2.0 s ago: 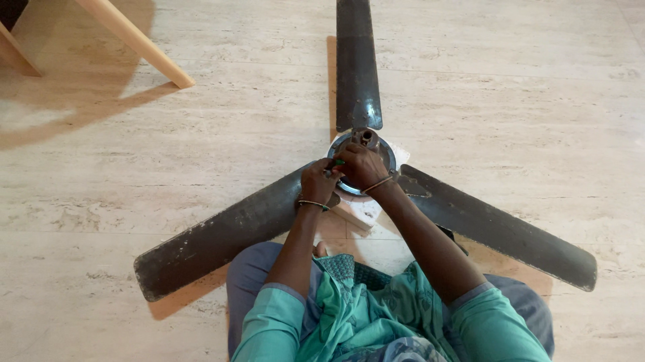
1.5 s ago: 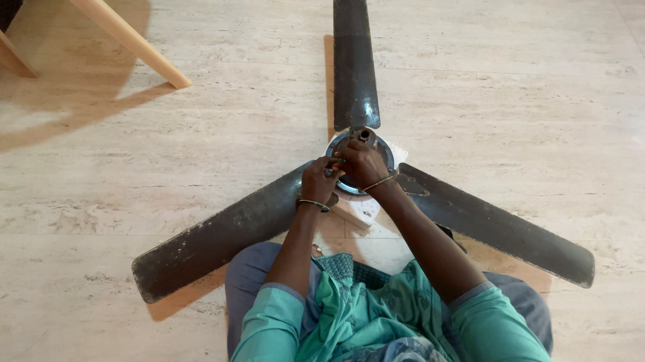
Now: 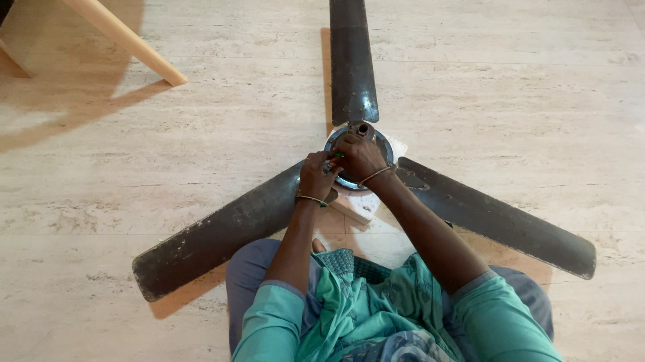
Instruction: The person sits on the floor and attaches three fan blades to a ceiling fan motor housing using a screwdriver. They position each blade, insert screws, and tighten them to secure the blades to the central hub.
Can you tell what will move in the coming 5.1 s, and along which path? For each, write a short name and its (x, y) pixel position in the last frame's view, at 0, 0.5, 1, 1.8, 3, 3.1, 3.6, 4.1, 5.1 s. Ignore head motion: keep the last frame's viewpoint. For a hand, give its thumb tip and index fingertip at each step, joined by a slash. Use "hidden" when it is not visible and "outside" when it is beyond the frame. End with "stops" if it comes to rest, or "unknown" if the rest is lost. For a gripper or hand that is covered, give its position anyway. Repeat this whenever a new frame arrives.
left hand: (341, 169)/(333, 157) (340, 166)/(332, 157) (342, 170)/(333, 152) (339, 167)/(328, 157) (339, 169)/(330, 158) (326, 162)/(320, 152) (299, 180)/(299, 178) (306, 172)/(306, 170) (298, 168)/(296, 164)
right hand: (334, 162)/(338, 154) (337, 158)/(337, 151) (332, 157)/(338, 152) (335, 167)/(330, 154) (341, 164)/(345, 158) (343, 164)/(347, 160) (342, 166)/(348, 167) (334, 172)/(339, 171) (349, 165)/(357, 169)

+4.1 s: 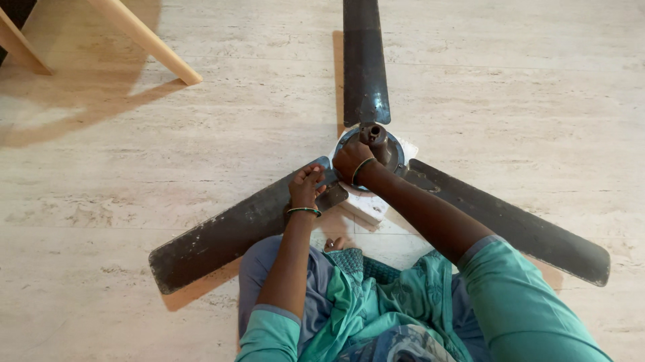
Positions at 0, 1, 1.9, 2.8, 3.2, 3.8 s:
right hand: (345, 170)/(350, 169) (360, 163)/(368, 167) (340, 164)/(349, 161) (339, 172)/(345, 172) stops

